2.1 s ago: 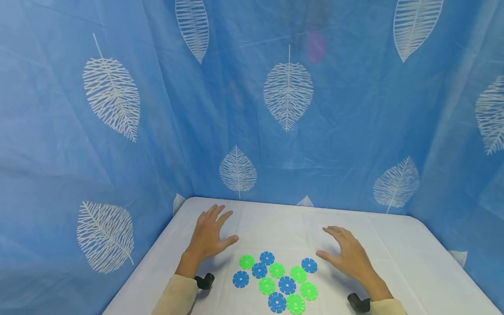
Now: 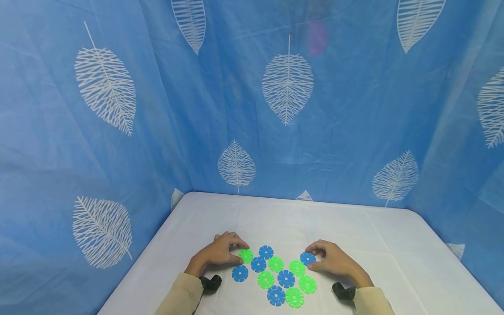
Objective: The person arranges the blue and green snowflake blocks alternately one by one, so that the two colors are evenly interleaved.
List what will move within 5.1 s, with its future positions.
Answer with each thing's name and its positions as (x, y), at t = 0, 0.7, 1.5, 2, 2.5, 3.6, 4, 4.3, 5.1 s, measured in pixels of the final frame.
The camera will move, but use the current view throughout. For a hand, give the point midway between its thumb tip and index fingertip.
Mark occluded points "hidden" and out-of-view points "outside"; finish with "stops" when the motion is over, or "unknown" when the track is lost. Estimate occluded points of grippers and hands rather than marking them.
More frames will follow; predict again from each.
green snowflake block: (247, 256) (247, 256) (248, 254) (248, 252) (236, 227) (223, 231) stops
left hand: (247, 258) (247, 258) (249, 256) (248, 251) (235, 227) (223, 231) stops

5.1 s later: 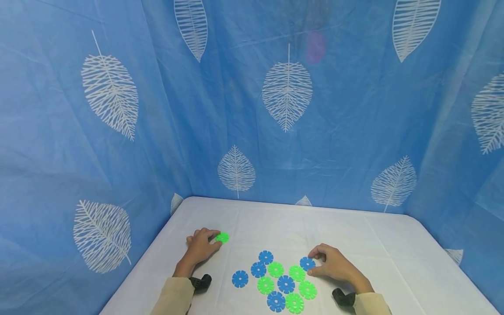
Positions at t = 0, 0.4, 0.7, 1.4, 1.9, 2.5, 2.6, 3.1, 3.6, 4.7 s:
blue snowflake block: (307, 263) (307, 264) (308, 265) (308, 256) (301, 241) (275, 223) (271, 222) (247, 226) (240, 233) (237, 239)
right hand: (311, 267) (310, 266) (310, 266) (311, 259) (304, 243) (277, 225) (272, 225) (249, 228) (241, 235) (238, 242)

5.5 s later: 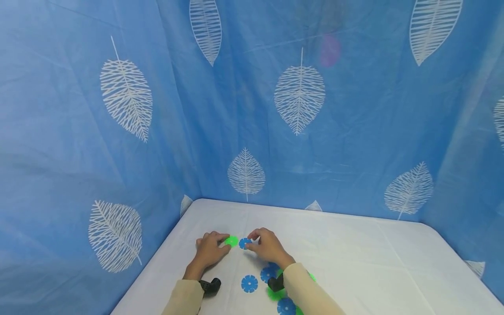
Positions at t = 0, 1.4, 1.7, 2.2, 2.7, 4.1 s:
right hand: (248, 243) (288, 242) (298, 245) (310, 260) (311, 272) (307, 282)

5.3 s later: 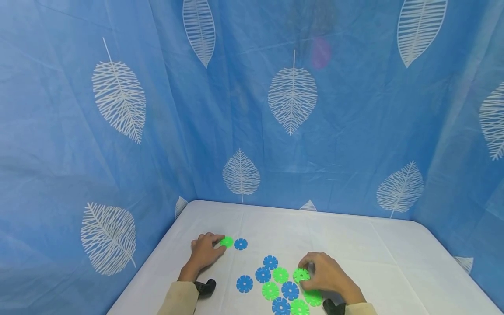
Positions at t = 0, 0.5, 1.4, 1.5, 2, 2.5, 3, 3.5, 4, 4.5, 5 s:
green snowflake block: (302, 275) (301, 268) (292, 243) (290, 239) (277, 229) (262, 230) (256, 238) (253, 241) (254, 245) stops
right hand: (301, 278) (301, 272) (292, 246) (290, 242) (277, 232) (262, 233) (256, 240) (254, 244) stops

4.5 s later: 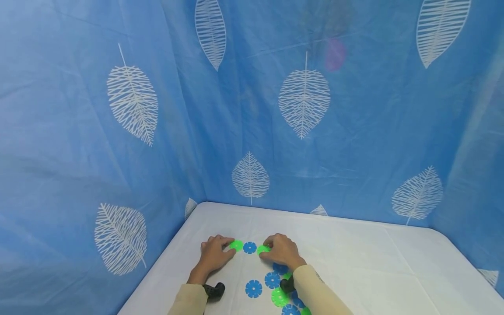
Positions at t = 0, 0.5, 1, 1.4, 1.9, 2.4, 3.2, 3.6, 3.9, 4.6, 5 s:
right hand: (264, 252) (264, 251) (274, 239) (286, 233) (294, 240) (303, 250) (318, 265) (313, 271) (309, 281) (306, 293) (304, 297)

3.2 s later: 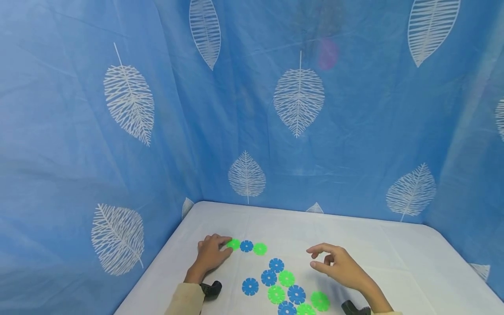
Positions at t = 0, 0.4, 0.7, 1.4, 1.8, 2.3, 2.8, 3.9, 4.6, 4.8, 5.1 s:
blue snowflake block: (296, 294) (296, 294) (296, 294) (296, 294) (296, 294) (296, 294) (296, 294) (296, 292) (296, 291) (297, 291) (296, 282)
right hand: (312, 261) (307, 267) (304, 276) (300, 288) (298, 292) (297, 295) (296, 296) (296, 296) (295, 296) (295, 294) (295, 286)

